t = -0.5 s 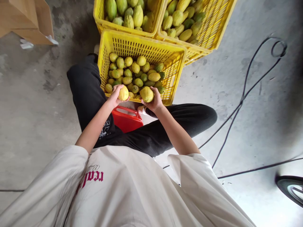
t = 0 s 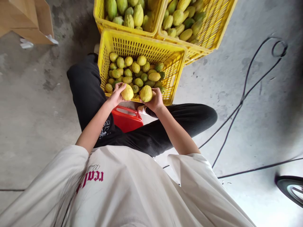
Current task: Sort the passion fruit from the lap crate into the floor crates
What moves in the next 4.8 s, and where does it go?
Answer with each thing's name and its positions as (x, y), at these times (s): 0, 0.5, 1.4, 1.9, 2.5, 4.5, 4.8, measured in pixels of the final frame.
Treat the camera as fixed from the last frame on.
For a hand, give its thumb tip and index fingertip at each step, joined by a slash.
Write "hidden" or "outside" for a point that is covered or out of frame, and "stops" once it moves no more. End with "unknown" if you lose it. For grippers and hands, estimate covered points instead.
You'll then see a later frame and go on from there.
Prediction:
right hand: (151, 83)/(145, 88) (148, 85)/(146, 88) (146, 85)/(146, 88) (147, 87)/(146, 89) (147, 87)/(146, 87) (151, 94)/(149, 94) unknown

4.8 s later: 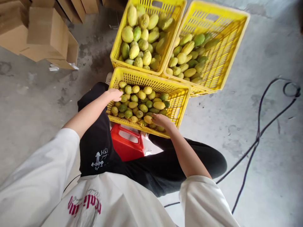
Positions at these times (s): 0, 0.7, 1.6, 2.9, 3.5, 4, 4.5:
left hand: (119, 99)/(120, 98) (132, 103)/(131, 101) (131, 105)/(131, 100) (141, 90)/(139, 94) (138, 71)/(135, 78) (140, 92)/(137, 88) (134, 109)/(137, 108)

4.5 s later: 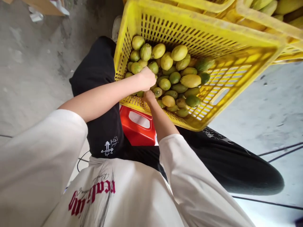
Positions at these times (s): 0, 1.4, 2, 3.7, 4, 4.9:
large yellow passion fruit: hidden hidden hidden hidden (185, 85) (173, 66)
oval yellow passion fruit: hidden hidden hidden (167, 105) (190, 113) (186, 97)
left hand: (149, 87)/(153, 84) (150, 79)/(151, 71) (150, 73)/(151, 68) unknown

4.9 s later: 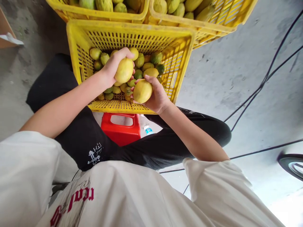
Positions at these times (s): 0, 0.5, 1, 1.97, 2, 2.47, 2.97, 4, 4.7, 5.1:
large yellow passion fruit: (124, 70) (123, 72) (124, 75) (125, 81) (125, 81) (125, 82) (129, 81) (134, 83) (124, 84) (118, 96)
oval yellow passion fruit: (143, 91) (145, 90) (146, 82) (141, 87) (141, 87) (141, 86) (145, 86) (147, 88) (142, 90) (137, 104)
left hand: (133, 53)/(134, 54) (134, 57)/(130, 58) unknown
right hand: (144, 68)/(137, 82) (149, 73)/(143, 81) (152, 72)/(146, 76) (136, 75)/(141, 75) (136, 75)/(141, 75) (138, 73)/(142, 77) (148, 66)/(142, 78) (147, 74)/(142, 81) (137, 78)/(141, 80) unknown

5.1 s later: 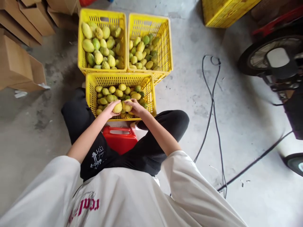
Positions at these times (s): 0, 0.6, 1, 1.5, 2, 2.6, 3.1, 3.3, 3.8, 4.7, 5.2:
large yellow passion fruit: (117, 107) (108, 129) (111, 124) (111, 125) (113, 125) (117, 127) (119, 128) (117, 131) (112, 130) (115, 129) (114, 126)
oval yellow passion fruit: (131, 112) (128, 128) (131, 123) (136, 123) (132, 123) (131, 124) (133, 124) (132, 126) stops
left hand: (122, 100)/(118, 102) (106, 126)/(106, 123) (105, 121)/(111, 117) (108, 118)/(111, 117) (110, 122)/(111, 118) (115, 124)/(115, 118) (115, 119)/(117, 121) (117, 121)/(120, 124) (108, 118)/(113, 125) (112, 118)/(113, 123) (109, 119)/(113, 119)

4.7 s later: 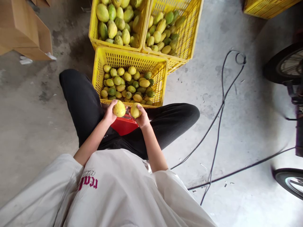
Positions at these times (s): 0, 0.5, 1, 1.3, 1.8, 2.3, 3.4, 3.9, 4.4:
left hand: (118, 97)/(118, 103) (114, 98)/(118, 99) (116, 98)/(120, 101) (117, 98)/(118, 99) (115, 99)/(118, 98) (119, 99)/(118, 97) (119, 100)/(121, 97) (120, 99)/(119, 99) (119, 95)/(116, 97)

